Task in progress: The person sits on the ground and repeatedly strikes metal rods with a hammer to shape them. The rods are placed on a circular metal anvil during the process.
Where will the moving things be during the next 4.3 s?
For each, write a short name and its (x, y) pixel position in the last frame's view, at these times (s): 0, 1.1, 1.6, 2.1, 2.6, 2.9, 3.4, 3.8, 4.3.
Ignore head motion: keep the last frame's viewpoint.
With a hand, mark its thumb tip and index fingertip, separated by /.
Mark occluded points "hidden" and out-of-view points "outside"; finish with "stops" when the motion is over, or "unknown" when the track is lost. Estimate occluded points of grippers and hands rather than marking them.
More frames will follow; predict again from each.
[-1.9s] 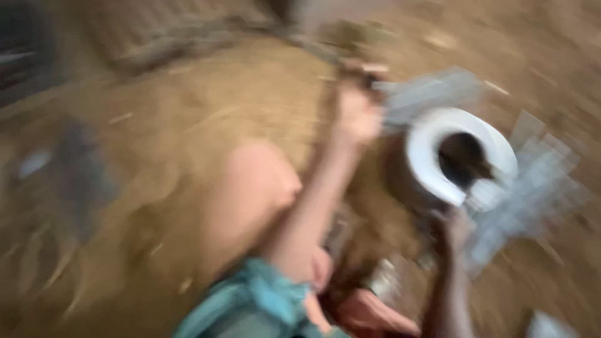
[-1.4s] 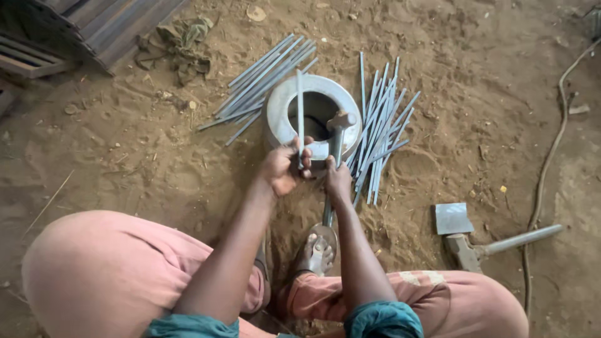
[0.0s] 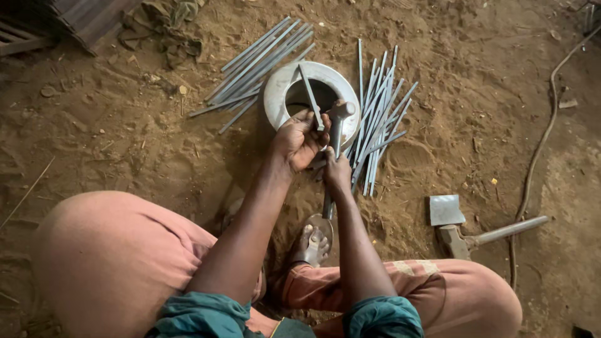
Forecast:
small hammer with steel handle: (334, 150) (334, 149) (333, 153) (357, 89) (352, 135) (348, 143) (321, 108) (326, 134) (352, 103)
thin grey metal rod: (311, 97) (309, 102) (296, 103) (294, 94) (298, 107) (299, 99) (297, 95) (303, 94) (296, 94)
left hand: (309, 114)/(317, 111) (312, 125)/(314, 127) (291, 148)/(284, 153) (288, 135)/(285, 148) (288, 139)/(287, 153) (289, 139)/(287, 153) (288, 140)/(283, 153) (290, 133)/(287, 148) (286, 132)/(285, 149)
right hand: (329, 148)/(326, 158) (329, 146)/(328, 156) (325, 147)/(324, 156) (332, 114)/(334, 115) (344, 131)/(346, 138) (346, 140)/(338, 149) (325, 101)/(325, 106) (323, 134)/(322, 140) (341, 121)/(333, 131)

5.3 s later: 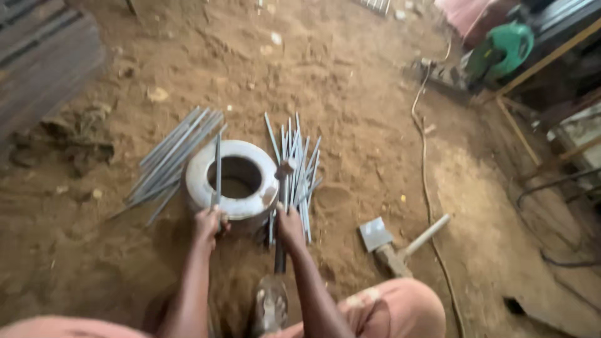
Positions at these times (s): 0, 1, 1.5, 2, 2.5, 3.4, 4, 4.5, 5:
small hammer with steel handle: (284, 207) (281, 222) (280, 218) (280, 220) (280, 219) (289, 226) (274, 250) (269, 221) (273, 219)
thin grey metal rod: (218, 178) (230, 175) (235, 176) (236, 178) (233, 177) (262, 182) hidden hidden hidden
thin grey metal rod: (147, 198) (147, 198) (147, 198) (147, 198) (147, 198) (147, 198) (147, 198) (147, 198) (171, 182)
left hand: (217, 211)/(224, 219) (232, 189)/(243, 188) (237, 187)/(249, 187) (237, 191)/(249, 189) (236, 192)/(249, 186) (261, 204)/(268, 200) (194, 192)/(191, 197) (141, 222)/(130, 216) (137, 207)/(131, 205)
right hand: (280, 211)/(279, 221) (275, 223)/(283, 227) (274, 222)/(282, 226) (273, 221)/(282, 225) (274, 223)/(282, 227) (282, 226)/(280, 235) (278, 237)/(268, 245) (264, 226)/(263, 234) (264, 227)/(264, 232)

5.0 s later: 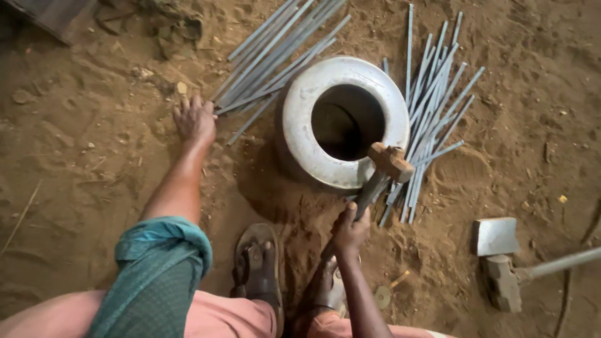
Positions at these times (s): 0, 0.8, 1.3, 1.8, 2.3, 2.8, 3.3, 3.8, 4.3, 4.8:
small hammer with steel handle: (368, 197) (360, 207) (358, 214) (360, 216) (361, 219) (362, 215) (363, 222) (365, 224) (495, 139) (462, 165)
thin grey metal rod: (255, 97) (274, 139) (335, 187) (372, 213) (371, 211) (368, 210) (361, 188) (331, 181) (326, 158) (332, 169)
left hand: (215, 114)/(209, 109) (257, 179)/(265, 181) (311, 190)/(321, 203) (342, 190)/(380, 211) (360, 200)/(370, 205) (355, 203)/(376, 206) (355, 198)/(363, 204) (320, 216)/(319, 215) (319, 190)/(316, 203) (320, 193)/(318, 203)
right hand: (353, 203)/(350, 207) (352, 211)/(345, 217) (351, 214)/(344, 220) (351, 216)/(343, 217) (354, 218)/(345, 221) (352, 215)/(345, 215) (354, 220)/(344, 223) (364, 220)/(351, 229) (433, 182)/(426, 178) (433, 176)/(423, 178)

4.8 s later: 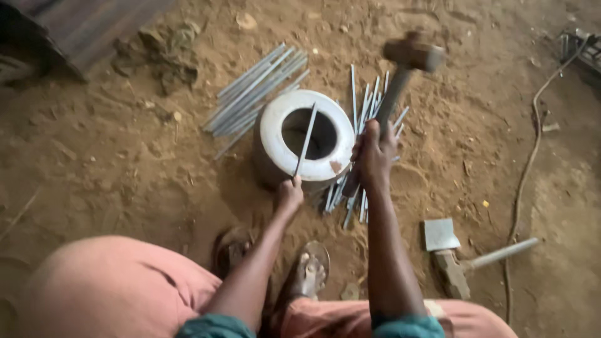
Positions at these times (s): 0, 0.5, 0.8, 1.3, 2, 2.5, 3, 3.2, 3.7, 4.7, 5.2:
small hammer with steel handle: (386, 108) (373, 139) (368, 159) (349, 173) (468, 55) (347, 86) (312, 103) (358, 83) (364, 165) (356, 168) (350, 165)
thin grey metal rod: (305, 144) (304, 144) (303, 142) (307, 132) (272, 110) (274, 116) (269, 115) (260, 130) (290, 141) (280, 146) (272, 130)
left hand: (296, 170)/(295, 183) (296, 168)/(293, 182) (300, 162)/(305, 170) (302, 142)/(313, 146) (251, 143)/(249, 153) (252, 145)/(251, 158) (247, 152)/(245, 162) (245, 154)/(243, 169) (280, 156)/(290, 162) (275, 169)/(280, 175) (258, 160)/(255, 169)
right hand: (370, 117)/(366, 122) (358, 145)/(356, 152) (358, 168)/(360, 171) (340, 176)/(342, 183) (430, 79)/(430, 58) (326, 96)/(326, 113) (314, 101)/(315, 110) (349, 106)/(343, 119) (355, 158)/(350, 173) (347, 169)/(350, 180) (341, 164)/(340, 185)

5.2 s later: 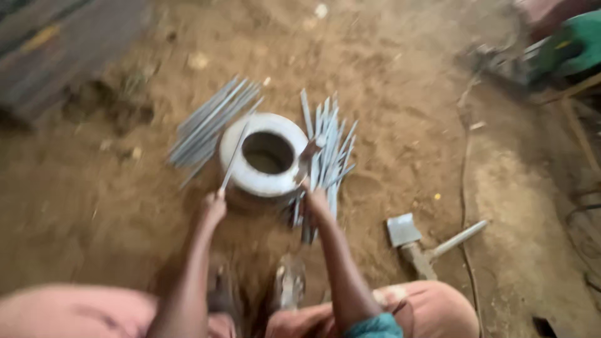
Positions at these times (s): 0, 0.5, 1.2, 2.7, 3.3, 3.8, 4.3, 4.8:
small hammer with steel handle: (311, 180) (348, 62) (309, 176) (296, 203) (300, 200) (301, 204) (300, 203) (301, 195)
thin grey metal rod: (235, 157) (238, 151) (241, 160) (259, 163) (260, 159) (252, 168) (250, 169) (252, 163)
left hand: (224, 186)/(222, 195) (225, 183)/(224, 194) (233, 186)/(231, 199) (258, 169)/(269, 174) (259, 163)/(270, 170) (255, 192)/(256, 197) stops
right hand: (302, 180)/(304, 200) (322, 96)/(314, 95) (307, 173)/(301, 181) (291, 202)/(289, 215) (292, 201)/(291, 211) (296, 205)/(294, 215) (297, 195)/(296, 203) (294, 195)/(293, 206)

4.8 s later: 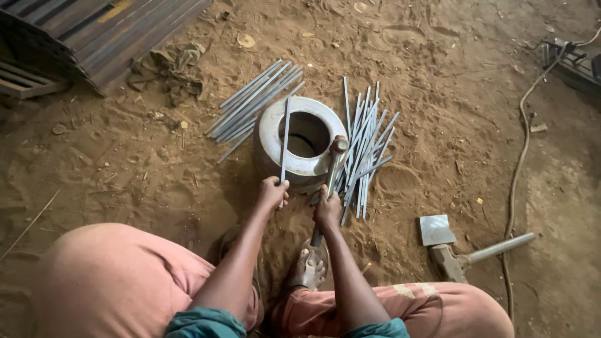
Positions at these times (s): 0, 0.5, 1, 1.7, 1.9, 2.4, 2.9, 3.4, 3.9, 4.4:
small hammer with steel handle: (330, 185) (327, 183) (328, 183) (329, 184) (329, 175) (335, 86) (346, 157) (342, 165) (345, 158) (431, 179)
thin grey metal rod: (285, 150) (295, 140) (295, 134) (287, 145) (287, 145) (290, 144) (291, 142) (293, 146) (291, 137) (333, 156)
left hand: (288, 180)/(286, 187) (300, 157)/(302, 165) (290, 147)/(303, 152) (281, 182)/(279, 186) (280, 176)/(280, 187) (281, 178)/(283, 192) (285, 165)/(290, 175) (288, 159)/(299, 164) (293, 178)/(294, 188) (303, 139)/(310, 126)
right hand: (322, 184)/(321, 195) (323, 184)/(320, 195) (322, 184)/(320, 194) (324, 183)/(321, 196) (330, 169)/(321, 183) (325, 103)/(323, 112) (341, 155)/(337, 167) (336, 163)/(333, 174) (339, 162)/(335, 172) (440, 173)/(421, 180)

